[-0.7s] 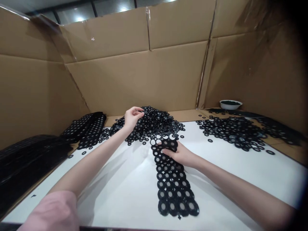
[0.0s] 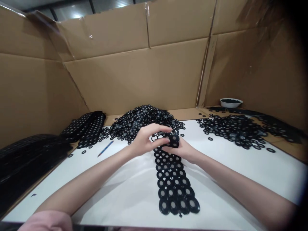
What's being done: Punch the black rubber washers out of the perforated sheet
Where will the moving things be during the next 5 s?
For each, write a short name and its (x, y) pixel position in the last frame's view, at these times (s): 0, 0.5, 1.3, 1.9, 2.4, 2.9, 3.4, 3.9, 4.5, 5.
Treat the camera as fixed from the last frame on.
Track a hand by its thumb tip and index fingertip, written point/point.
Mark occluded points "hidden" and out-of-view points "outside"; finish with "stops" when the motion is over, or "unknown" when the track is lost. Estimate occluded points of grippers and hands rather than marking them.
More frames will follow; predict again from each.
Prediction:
left hand: (168, 140)/(172, 132) (164, 139)/(174, 133) (162, 128)/(172, 121) (167, 140)/(174, 133) (167, 138)/(172, 135) (162, 140)/(172, 139) (167, 143)/(173, 136) (164, 140)/(171, 137) (168, 138)/(170, 133) (161, 140)/(171, 132)
right hand: (163, 148)/(159, 138) (163, 146)/(160, 146) (162, 145)/(163, 148) (162, 144)/(161, 143) (162, 143)/(164, 146) (162, 146)/(160, 146) (162, 149)/(161, 147) (162, 148)/(163, 148) (160, 145)/(158, 146) (160, 147)/(160, 151)

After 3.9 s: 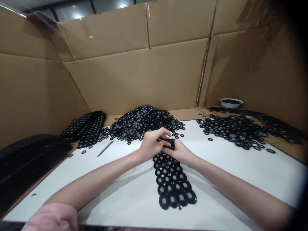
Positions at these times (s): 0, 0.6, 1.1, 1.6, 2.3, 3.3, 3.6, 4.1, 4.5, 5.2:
left hand: (164, 140)/(171, 138) (168, 138)/(170, 133) (161, 141)/(170, 133) (157, 146)/(171, 138) (156, 140)/(165, 135) (159, 141)/(167, 138) stops
right hand: (162, 148)/(163, 149) (160, 146)/(158, 146) (160, 147)/(160, 151) (159, 147)/(162, 153) (160, 145)/(162, 146) (162, 144)/(170, 149) (162, 144)/(167, 148) stops

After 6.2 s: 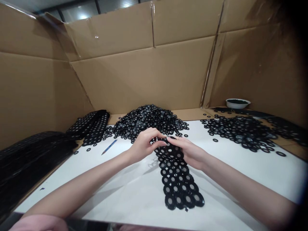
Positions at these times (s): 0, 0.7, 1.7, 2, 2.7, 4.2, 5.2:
left hand: (167, 143)/(165, 140) (165, 142)/(161, 143) (165, 142)/(170, 138) (163, 146)/(168, 144) (164, 147)/(166, 147) (162, 151)/(168, 154) (162, 154)/(160, 157)
right hand: (168, 138)/(165, 142) (167, 139)/(164, 145) (165, 145)/(165, 148) (163, 149)/(168, 154) (163, 152)/(177, 154) (166, 158)/(159, 159) (164, 160)/(174, 160)

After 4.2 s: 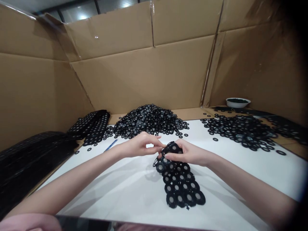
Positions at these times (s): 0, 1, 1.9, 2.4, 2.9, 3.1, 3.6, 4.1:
left hand: (162, 150)/(169, 153) (163, 153)/(160, 156) (160, 149)/(165, 149) (161, 150)/(161, 153) (161, 151)/(163, 151) (162, 149)/(166, 146) (115, 141)/(113, 139) (112, 146)/(112, 145)
right hand: (167, 157)/(160, 158) (165, 159)/(175, 160) (164, 151)/(175, 155) (164, 152)/(176, 157) (166, 151)/(176, 157) (166, 150)/(178, 156) (169, 137)/(171, 147) (168, 137)/(171, 147)

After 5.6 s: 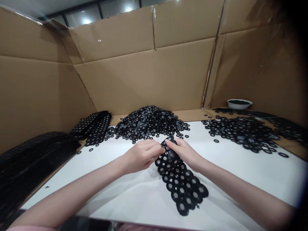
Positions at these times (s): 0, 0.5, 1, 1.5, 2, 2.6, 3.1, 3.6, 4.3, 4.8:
blue pencil: (142, 146) (130, 144) (123, 143) (114, 156) stops
left hand: (160, 154)/(163, 157) (162, 148)/(163, 152) (128, 139)/(126, 145) (124, 150)/(125, 142) (162, 147)/(166, 143) (162, 135)/(163, 143) (148, 118)/(154, 125) (144, 120)/(144, 116) (174, 144)/(176, 141) (173, 139)/(173, 143)
right hand: (165, 140)/(174, 148) (166, 140)/(170, 149) (165, 140)/(169, 149) (161, 149)/(167, 153) (162, 151)/(168, 154) (163, 148)/(166, 153) (165, 152)/(160, 153) (169, 149)/(163, 147) (168, 148)/(177, 155) (167, 146)/(178, 152)

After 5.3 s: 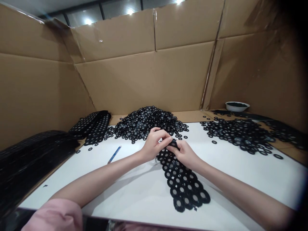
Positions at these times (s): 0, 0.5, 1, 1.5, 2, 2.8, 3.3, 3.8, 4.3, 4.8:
black perforated rubber sheet: (180, 175) (181, 174) (182, 174) (181, 174) (181, 174) (181, 173) (180, 172) (179, 172) (179, 172) (178, 169)
left hand: (171, 138)/(170, 144) (171, 139)/(174, 139) (171, 143)/(172, 143) (172, 147)/(170, 137) (174, 151)/(170, 137) (171, 146)/(166, 136) (168, 139)/(169, 136) (170, 142)/(171, 141) (158, 141)/(159, 141) (120, 155)/(115, 152)
right hand: (167, 146)/(176, 151) (168, 146)/(179, 152) (171, 143)/(172, 140) (171, 144)/(174, 149) (173, 146)/(174, 148) (174, 143)/(171, 144) (172, 148)/(168, 141) (173, 149)/(173, 146) (175, 146)/(177, 144) (174, 143)/(173, 137)

